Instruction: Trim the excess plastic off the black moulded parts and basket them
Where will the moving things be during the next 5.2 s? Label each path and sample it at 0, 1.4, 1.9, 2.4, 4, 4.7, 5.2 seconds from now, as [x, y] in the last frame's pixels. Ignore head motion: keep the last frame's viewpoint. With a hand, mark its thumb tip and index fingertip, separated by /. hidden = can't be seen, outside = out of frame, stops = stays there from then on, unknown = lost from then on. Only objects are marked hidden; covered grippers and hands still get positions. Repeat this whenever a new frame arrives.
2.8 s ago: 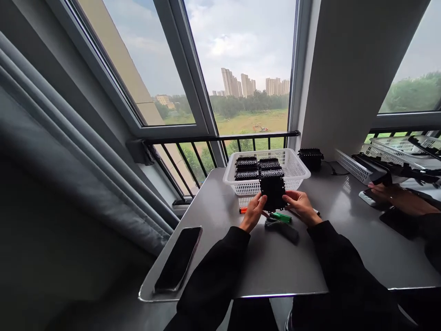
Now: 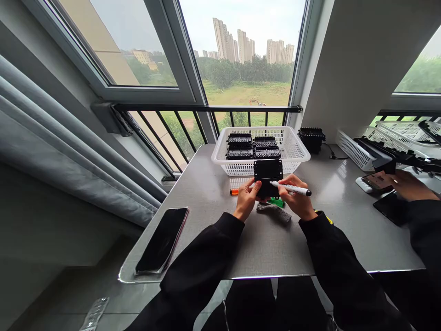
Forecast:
black moulded plastic part: [268, 177] [273, 182] [260, 176] [259, 178] [235, 129] hidden hidden
white marker pen: [291, 188] [300, 183] [303, 174] [296, 194] stops
left hand: [263, 182]/[265, 180] [268, 185]/[268, 184] [252, 179]/[252, 184] [249, 177]/[250, 185] [250, 130]/[252, 126] unknown
right hand: [278, 187]/[280, 188] [291, 177]/[286, 172] [304, 185]/[296, 177] [299, 196]/[292, 195] [277, 130]/[275, 132] unknown

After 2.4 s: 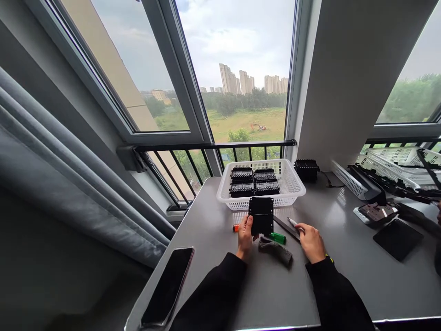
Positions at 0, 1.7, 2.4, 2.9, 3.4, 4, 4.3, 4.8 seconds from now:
black moulded plastic part: [261, 215] [239, 167] hidden hidden hidden hidden hidden hidden
left hand: [252, 215]/[253, 222] [251, 167]/[253, 163] unknown
right hand: [301, 230]/[294, 227] [275, 165]/[274, 167] unknown

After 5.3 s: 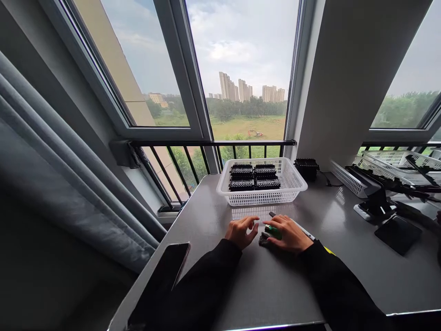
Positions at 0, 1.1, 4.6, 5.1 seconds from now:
right hand: [269, 240]/[263, 224] [291, 220]/[293, 222] unknown

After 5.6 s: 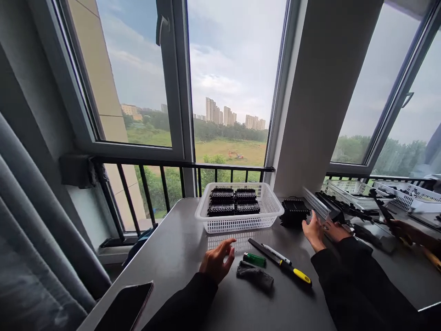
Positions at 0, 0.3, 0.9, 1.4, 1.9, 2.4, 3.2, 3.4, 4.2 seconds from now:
black moulded plastic part: [294, 204] [292, 205] [287, 207] [246, 232] [234, 225] [238, 228] [251, 235] [254, 239] [257, 239]
green lighter: [254, 259] [254, 259] [254, 259] [252, 259] [249, 259] [247, 248] [246, 256] [248, 257] [253, 251]
left hand: [232, 249]/[236, 242] [232, 249]/[236, 245] [234, 248]/[238, 247] [233, 238]/[234, 235] [223, 234]/[222, 231] [227, 237]/[225, 233] [239, 246]/[237, 239] [241, 249]/[240, 241] [241, 252]/[242, 244]
right hand: [308, 217]/[310, 206] [298, 212]/[290, 205] [281, 225]/[275, 219] [251, 260]/[241, 258] [255, 259]/[251, 261] [240, 247]/[239, 250] [247, 243]/[243, 262] [249, 245]/[247, 261] [255, 246]/[254, 256]

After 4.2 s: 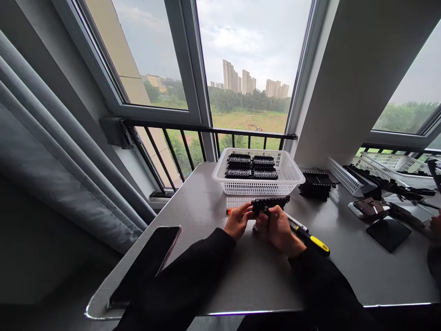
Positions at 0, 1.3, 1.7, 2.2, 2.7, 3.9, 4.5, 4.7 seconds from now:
black moulded plastic part: [271, 204] [271, 207] [260, 196] [264, 201] [261, 202] [270, 207] [257, 197] [255, 196]
green lighter: [267, 214] [269, 216] [274, 214] [286, 212] [286, 208] [278, 215] stops
left hand: [254, 213]/[256, 206] [254, 215]/[259, 207] [248, 204]/[245, 196] [253, 207]/[247, 203] [253, 211]/[247, 210] [254, 217]/[252, 217] [254, 208]/[244, 209] [252, 205]/[243, 206]
right hand: [268, 210]/[268, 219] [271, 213]/[270, 221] [263, 211]/[270, 219] [271, 207]/[281, 216] [281, 205]/[277, 214] [279, 209]/[277, 218] [262, 214]/[272, 219] [261, 214]/[273, 215]

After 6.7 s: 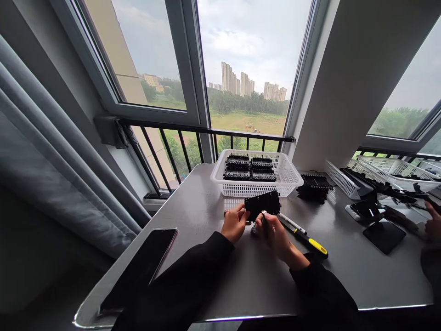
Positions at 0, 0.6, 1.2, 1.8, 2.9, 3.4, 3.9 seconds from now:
black moulded plastic part: [263, 204] [271, 211] [265, 209] [266, 208] [263, 209] [262, 207] [268, 207]
green lighter: [265, 223] [264, 223] [279, 217] [278, 217] [289, 214] [293, 212] [269, 221]
left hand: [253, 211]/[252, 210] [251, 216]/[256, 217] [247, 212]/[252, 212] [247, 214]/[252, 212] [260, 216]/[251, 209] [255, 211]/[247, 214] [254, 218]/[251, 220]
right hand: [264, 214]/[261, 228] [265, 219]/[265, 230] [279, 212]/[279, 221] [280, 212]/[278, 221] [274, 207]/[278, 204] [285, 208]/[284, 209] [270, 218]/[269, 232]

